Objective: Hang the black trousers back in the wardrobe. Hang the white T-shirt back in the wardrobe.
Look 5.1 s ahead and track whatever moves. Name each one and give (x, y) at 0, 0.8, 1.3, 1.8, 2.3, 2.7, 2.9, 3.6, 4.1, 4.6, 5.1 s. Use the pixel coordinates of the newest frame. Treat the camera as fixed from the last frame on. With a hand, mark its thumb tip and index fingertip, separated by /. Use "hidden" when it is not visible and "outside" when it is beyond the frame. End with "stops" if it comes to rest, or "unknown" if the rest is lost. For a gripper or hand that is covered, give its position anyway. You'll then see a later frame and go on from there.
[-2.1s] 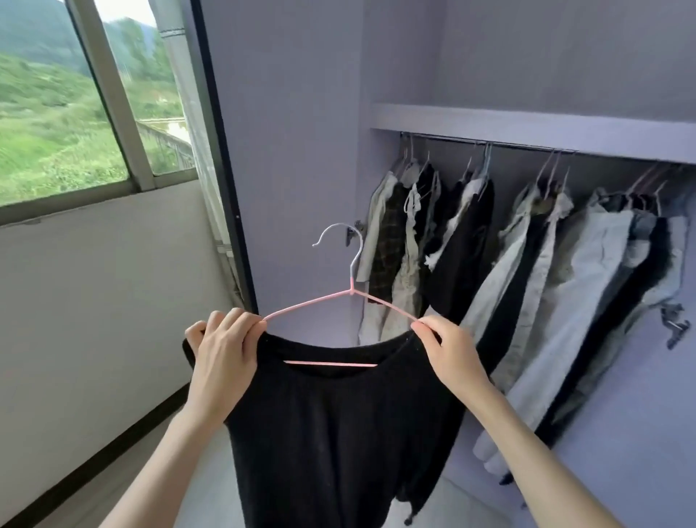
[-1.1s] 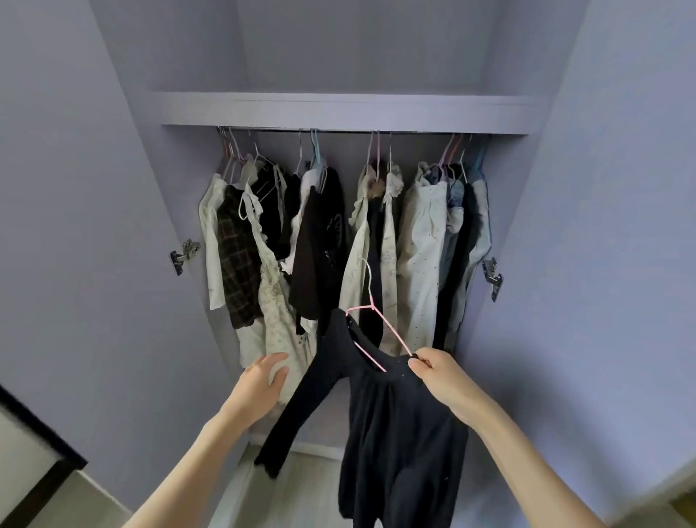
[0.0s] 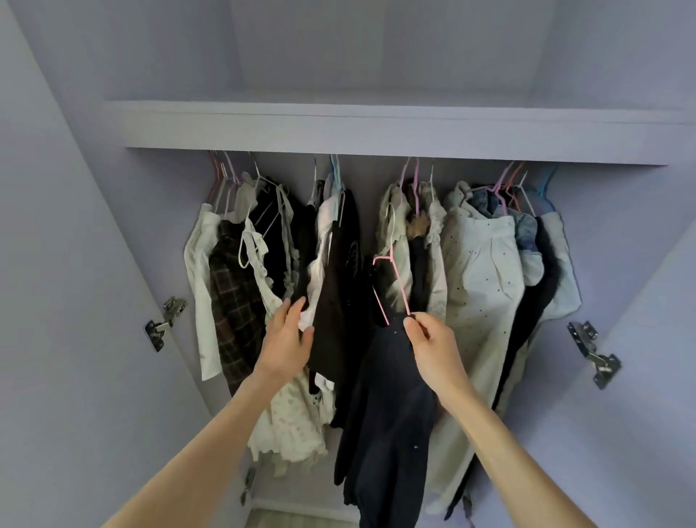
black garment on pink hanger: (389, 408) (410, 385) (397, 316) (374, 289) (382, 294) (394, 292) (398, 320) stops
left hand: (308, 324)/(300, 295) (313, 265)/(303, 239) (309, 266)/(300, 241) (311, 268)/(301, 243) (309, 267)/(299, 242) (315, 271)/(304, 241) (311, 287)/(303, 257) outside unknown
right hand: (408, 315)/(401, 329) (452, 325)/(444, 335) (404, 242)/(401, 259) (394, 224)/(392, 237) (406, 222)/(406, 226) (417, 240)/(422, 226) (420, 280)/(422, 254) outside unknown

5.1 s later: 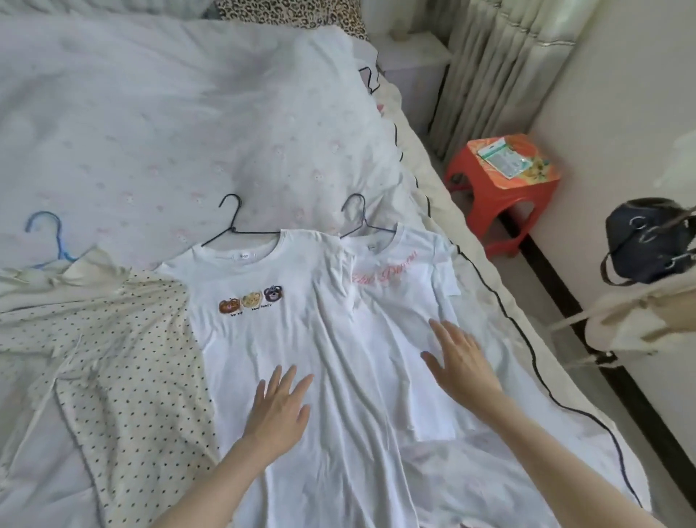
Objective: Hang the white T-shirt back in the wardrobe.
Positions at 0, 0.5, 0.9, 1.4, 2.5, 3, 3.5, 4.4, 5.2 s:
white T-shirt with pink lettering on purple hanger: (408, 321) (408, 321) (404, 318) (427, 313) hidden hidden hidden hidden hidden
left hand: (306, 396)/(311, 364) (332, 330)/(325, 293) (330, 332)/(327, 297) (351, 261)/(339, 239) unknown
right hand: (423, 348)/(432, 315) (406, 249)/(410, 226) (404, 233)/(412, 239) (474, 234)/(477, 247) unknown

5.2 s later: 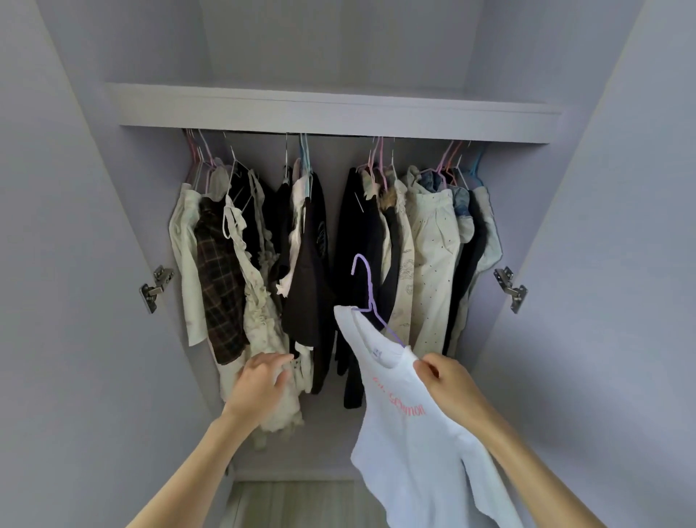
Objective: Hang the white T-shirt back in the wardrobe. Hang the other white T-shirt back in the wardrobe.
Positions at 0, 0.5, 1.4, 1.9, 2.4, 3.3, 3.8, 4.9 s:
white T-shirt with pink lettering on purple hanger: (413, 446) (365, 312) (338, 223) (314, 228) (313, 267) stops
left hand: (283, 365)/(292, 350) (293, 297)/(291, 279) (302, 231)/(283, 213) (298, 237)/(295, 220) (284, 249)/(272, 224) (135, 527)/outside unknown
right hand: (416, 359)/(432, 378) (371, 257)/(377, 274) (337, 185)/(335, 197) (307, 198)/(309, 207) (294, 226)/(299, 211) (187, 444)/(167, 430) outside unknown

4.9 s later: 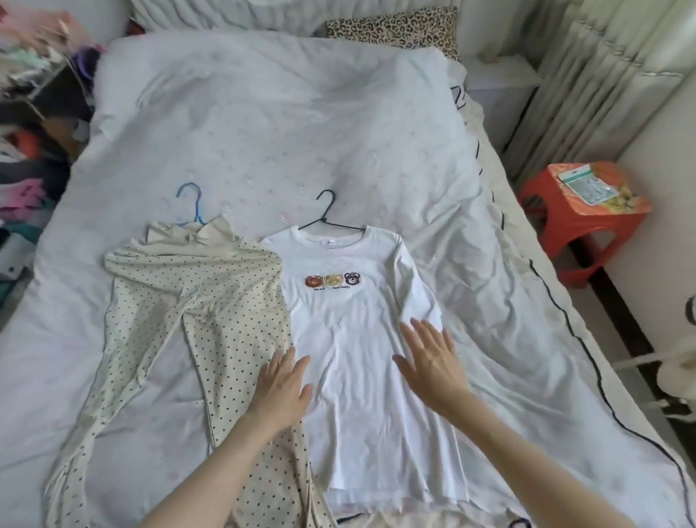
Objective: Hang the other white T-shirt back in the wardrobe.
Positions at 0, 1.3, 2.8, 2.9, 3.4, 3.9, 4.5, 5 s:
white T-shirt with bear print on black hanger: (364, 365) (359, 337) outside hidden hidden hidden hidden hidden
left hand: (310, 376)/(308, 346) (303, 314)/(303, 299) unknown
right hand: (394, 357)/(404, 344) (367, 248)/(375, 250) unknown

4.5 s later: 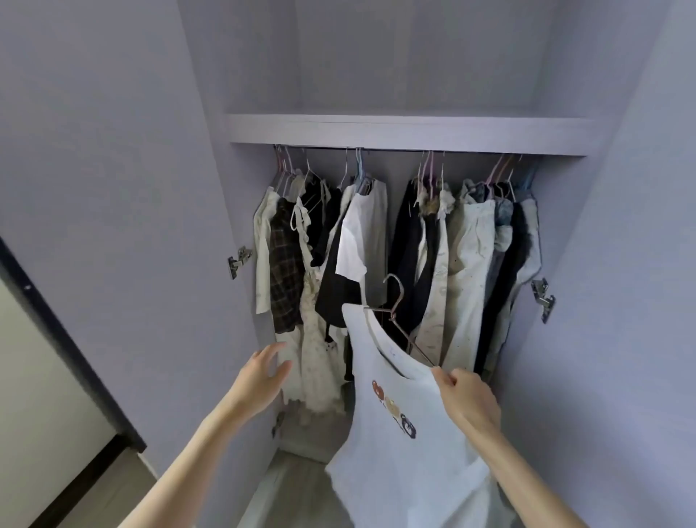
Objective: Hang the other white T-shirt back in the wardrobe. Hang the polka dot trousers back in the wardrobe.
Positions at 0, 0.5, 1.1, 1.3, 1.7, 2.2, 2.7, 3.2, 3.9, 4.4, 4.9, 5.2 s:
white T-shirt with bear print on black hanger: (408, 457) (395, 373) (382, 305) (376, 299) (384, 309) (360, 301) (368, 306) (380, 254) stops
left hand: (288, 358)/(284, 338) (330, 285)/(328, 271) (348, 226)/(326, 209) (358, 223)/(332, 204) (348, 226)/(337, 207) (339, 224)/(333, 211) (345, 233)/(344, 221) (313, 292)/(306, 275) outside unknown
right hand: (441, 365)/(451, 395) (402, 270)/(402, 285) (374, 190)/(368, 199) (375, 186)/(369, 195) (383, 195)/(378, 203) (354, 196)/(353, 204) (352, 201)/(361, 193) (336, 294)/(335, 264) outside unknown

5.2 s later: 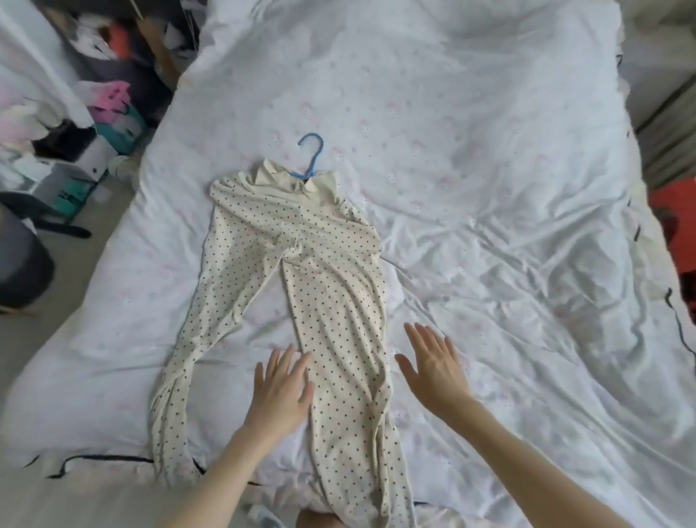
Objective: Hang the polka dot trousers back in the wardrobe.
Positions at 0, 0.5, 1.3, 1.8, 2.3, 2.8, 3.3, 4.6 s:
cream polka dot trousers on blue hanger: (299, 283) (299, 283) (291, 267) (405, 340) outside hidden hidden hidden
left hand: (312, 376)/(311, 345) (285, 299)/(273, 270) (265, 272)/(271, 254) (403, 231)/(412, 196) outside unknown
right hand: (396, 350)/(406, 317) (333, 223)/(344, 204) (345, 208)/(341, 213) (569, 321)/(561, 327) unknown

